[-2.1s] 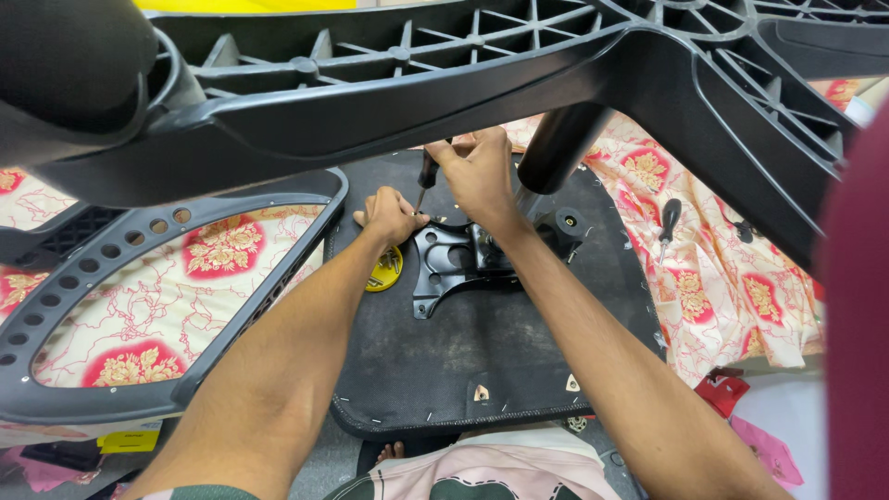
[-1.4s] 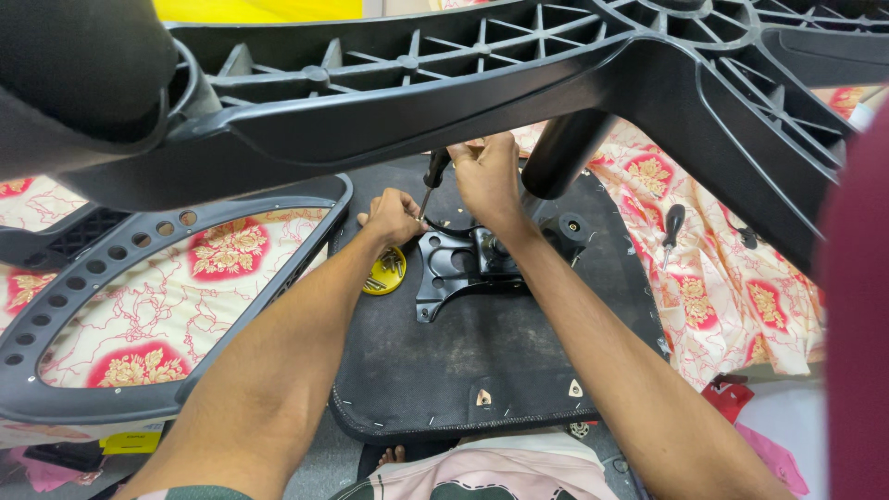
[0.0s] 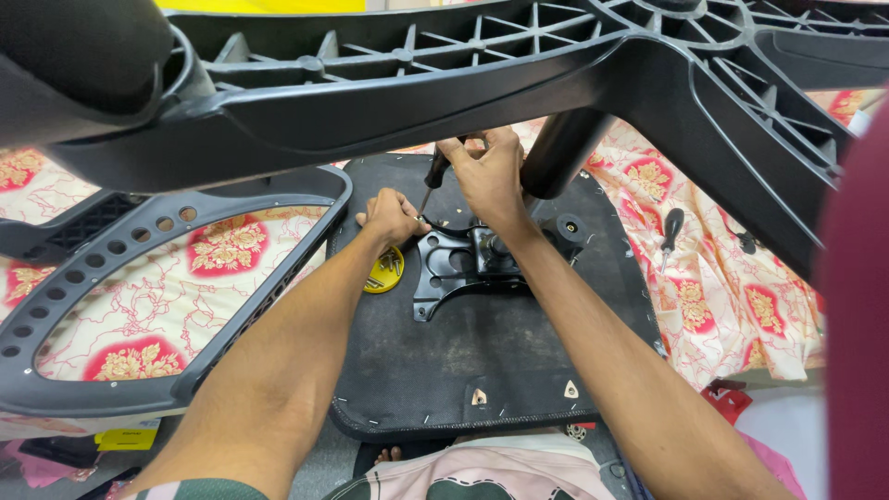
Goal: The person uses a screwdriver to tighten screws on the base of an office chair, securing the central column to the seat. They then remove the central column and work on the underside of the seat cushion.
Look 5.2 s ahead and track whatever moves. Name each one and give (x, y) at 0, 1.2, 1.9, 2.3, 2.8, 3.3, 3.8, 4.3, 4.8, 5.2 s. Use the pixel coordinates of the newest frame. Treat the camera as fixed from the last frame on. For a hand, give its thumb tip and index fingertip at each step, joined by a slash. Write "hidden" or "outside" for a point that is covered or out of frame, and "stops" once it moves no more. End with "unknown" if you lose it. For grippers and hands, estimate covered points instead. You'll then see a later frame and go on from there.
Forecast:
black-handled screwdriver: (435, 175) (427, 176) (426, 172) (426, 183) (443, 219) (499, 335) (625, 315) (655, 251) (730, 187) (649, 200)
small silver screw: (421, 219) (419, 218) (418, 215) (405, 233) hidden hidden hidden hidden hidden hidden
left hand: (428, 232)/(411, 223) (426, 227)/(406, 211) (423, 219)/(409, 205) (409, 236)/(405, 227) (371, 270)/(383, 250) (427, 321)/(429, 313) (420, 342)/(428, 330) (425, 349)/(428, 340) (492, 378)/(481, 350) (620, 350)/(618, 329)
right hand: (442, 135)/(447, 127) (440, 145)/(435, 136) (442, 143)/(434, 123) (434, 154)/(438, 137) (451, 191)/(466, 149) (503, 320)/(520, 280) (633, 300)/(668, 269) (690, 233)/(703, 221) (706, 196)/(723, 177) (653, 180)/(675, 148)

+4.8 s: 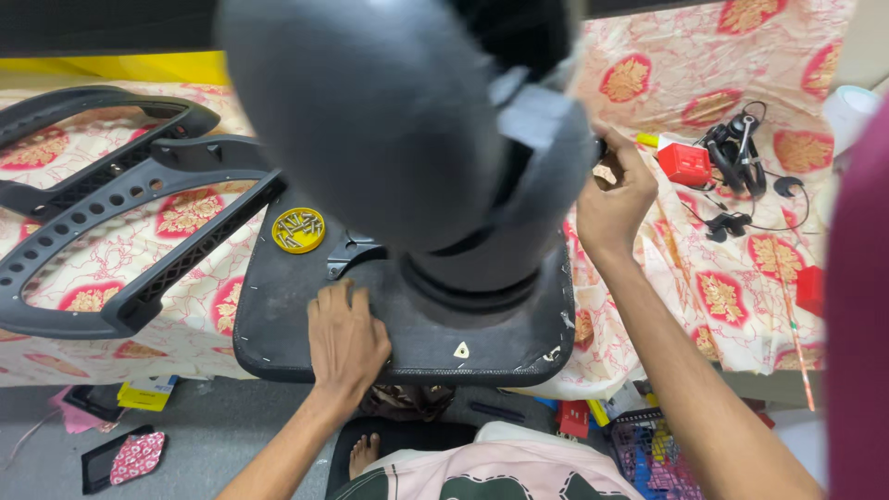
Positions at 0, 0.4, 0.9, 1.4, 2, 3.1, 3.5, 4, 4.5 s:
black-handled screwdriver: (599, 150) (531, 166) (522, 160) (527, 164) (516, 161) (520, 161) (519, 159) (519, 155) (509, 154)
left hand: (371, 320)/(362, 295) (496, 306)/(496, 286) (529, 255)/(500, 223) (533, 242)/(485, 216) stops
right hand: (577, 159)/(592, 140) (531, 146)/(551, 115) (519, 142)/(533, 114) (522, 146)/(532, 116) (512, 147)/(516, 117) (518, 146)/(525, 114) (517, 143)/(526, 111) (514, 142)/(523, 110) (502, 134)/(509, 102)

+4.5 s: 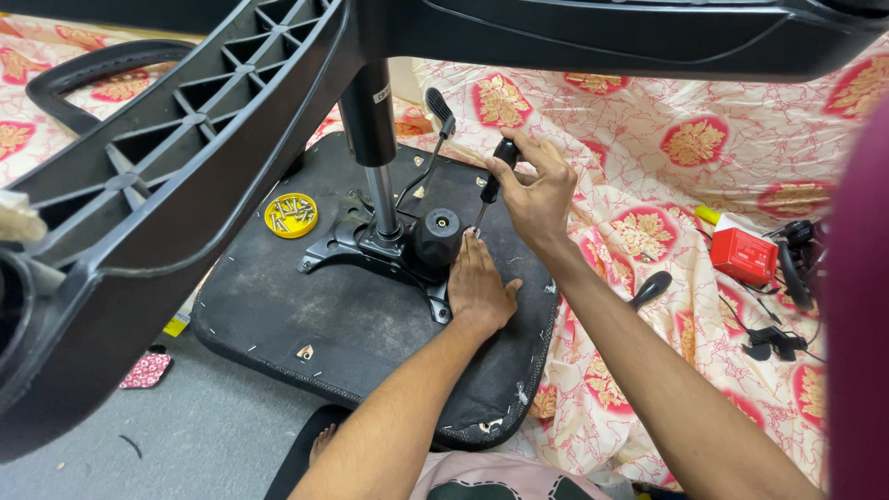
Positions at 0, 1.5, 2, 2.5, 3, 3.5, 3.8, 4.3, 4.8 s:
right hand: (490, 159)/(504, 126) (514, 161)/(515, 135) (516, 160)/(515, 137) (518, 157)/(510, 130) (517, 158)/(506, 135) (502, 156)/(500, 135) (518, 156)/(503, 132) (513, 158)/(491, 134) (511, 153)/(495, 130)

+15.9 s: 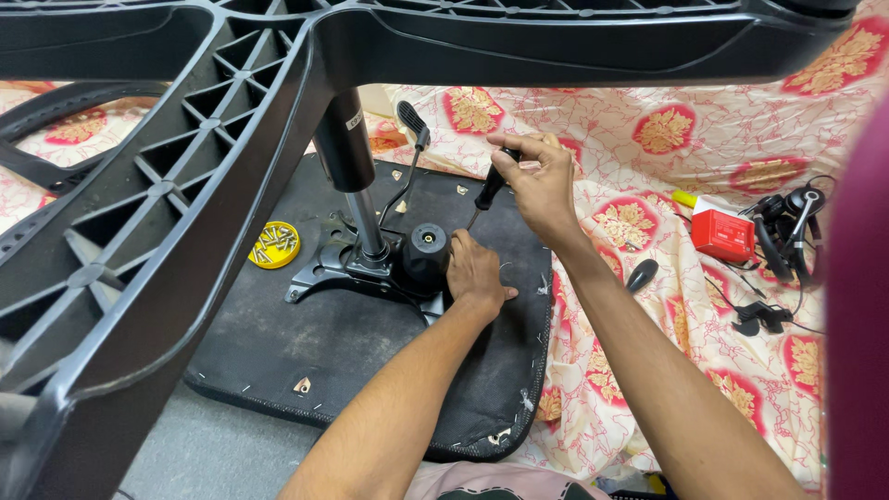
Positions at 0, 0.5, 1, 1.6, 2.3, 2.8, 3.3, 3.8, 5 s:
black-handled screwdriver: (489, 190) (485, 186) (488, 184) (486, 185) (480, 182) stops
left hand: (514, 296)/(471, 260) (516, 293)/(473, 254) (515, 293)/(469, 251) (515, 294)/(467, 253) (513, 288)/(459, 242) (513, 287)/(466, 247) (501, 282)/(459, 241) (507, 290)/(459, 242) (508, 290)/(459, 238)
right hand: (499, 159)/(495, 136) (485, 152)/(483, 135) (510, 149)/(492, 134) (504, 157)/(489, 133) (480, 155)/(480, 129) (472, 152)/(470, 125) (484, 152)/(484, 119) (476, 157)/(468, 131) (483, 152)/(474, 130)

